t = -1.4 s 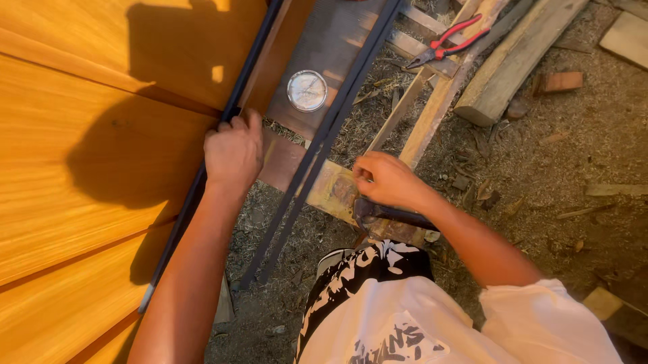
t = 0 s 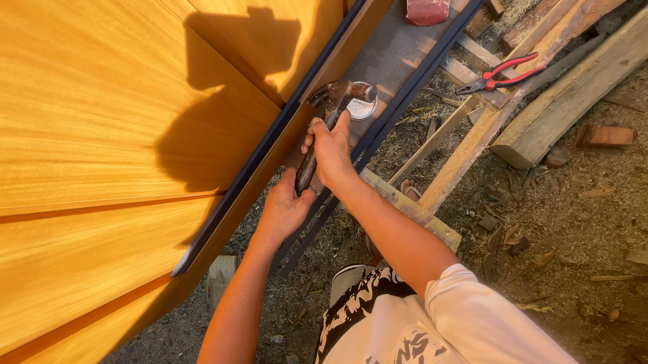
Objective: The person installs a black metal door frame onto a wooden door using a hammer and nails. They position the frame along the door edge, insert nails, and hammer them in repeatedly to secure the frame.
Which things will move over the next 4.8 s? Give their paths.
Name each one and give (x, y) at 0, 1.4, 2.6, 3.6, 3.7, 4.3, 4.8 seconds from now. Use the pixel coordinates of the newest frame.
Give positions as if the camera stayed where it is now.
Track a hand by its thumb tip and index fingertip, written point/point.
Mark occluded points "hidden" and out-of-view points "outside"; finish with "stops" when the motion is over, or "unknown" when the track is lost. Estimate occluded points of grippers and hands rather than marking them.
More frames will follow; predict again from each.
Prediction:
claw hammer: (324, 131) (361, 222) (491, 216) (430, 213) stops
short black trim strip: (239, 189) (260, 208) (300, 332) (363, 276) (376, 264) (608, 140) outside
left hand: (308, 192)/(300, 189) (265, 198)/(281, 191) (299, 320)/(299, 322) (374, 296)/(365, 292) (388, 285)/(374, 281) (610, 143)/(604, 119) outside/(647, 42)
right hand: (314, 120)/(326, 108) (368, 182)/(376, 166) (479, 225)/(473, 205) (412, 233)/(403, 215) (432, 225)/(426, 209) outside outside

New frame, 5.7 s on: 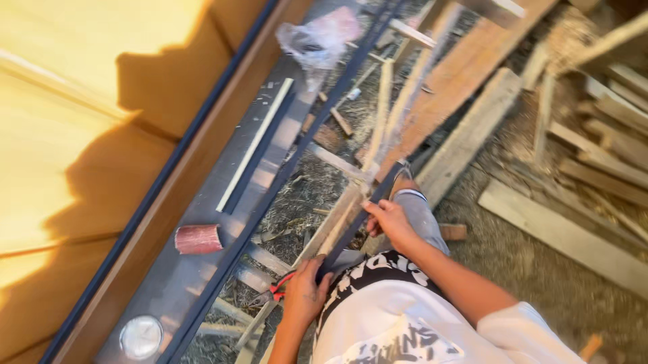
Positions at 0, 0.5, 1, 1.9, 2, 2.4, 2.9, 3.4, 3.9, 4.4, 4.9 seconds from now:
short black trim strip: (342, 243) (365, 211) (347, 158) (276, 24) (282, 22) (286, 30) (301, 17) (291, 15) (291, 15) hidden hidden
long black trim strip: (266, 200) (266, 200) (266, 200) (266, 200) (266, 200) (266, 200) (266, 200) (266, 200) (266, 200) (266, 200) (282, 187)
left hand: (328, 275)/(322, 257) (344, 231)/(335, 217) (342, 155)/(338, 129) outside/(289, 9) outside/(289, 4) outside outside (348, 86)/(348, 87) (298, 192)/(271, 174) (266, 213)/(255, 203) (271, 219)/(261, 204)
right hand: (367, 203)/(370, 213) (367, 162)/(371, 172) (384, 85)/(386, 94) outside outside outside outside outside (383, 63)/(377, 48) (360, 101)/(344, 75) (343, 145)/(328, 110)

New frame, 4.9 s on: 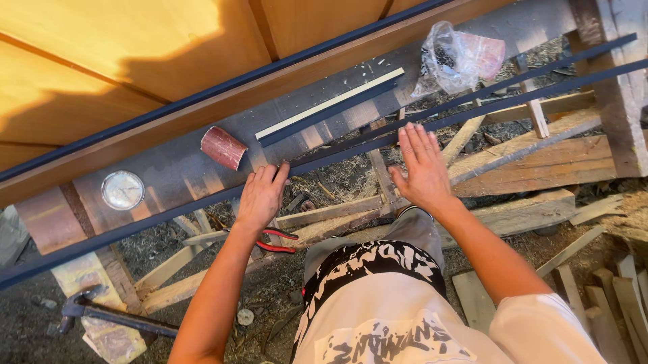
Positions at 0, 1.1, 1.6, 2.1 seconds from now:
long black trim strip: (314, 164) (340, 197) (262, 173) (206, 143)
left hand: (284, 182)/(286, 163) (219, 238)/(227, 215) (218, 227)/(179, 216) (49, 226)/(58, 197)
right hand: (392, 168)/(404, 130) (460, 210)/(483, 177) unknown

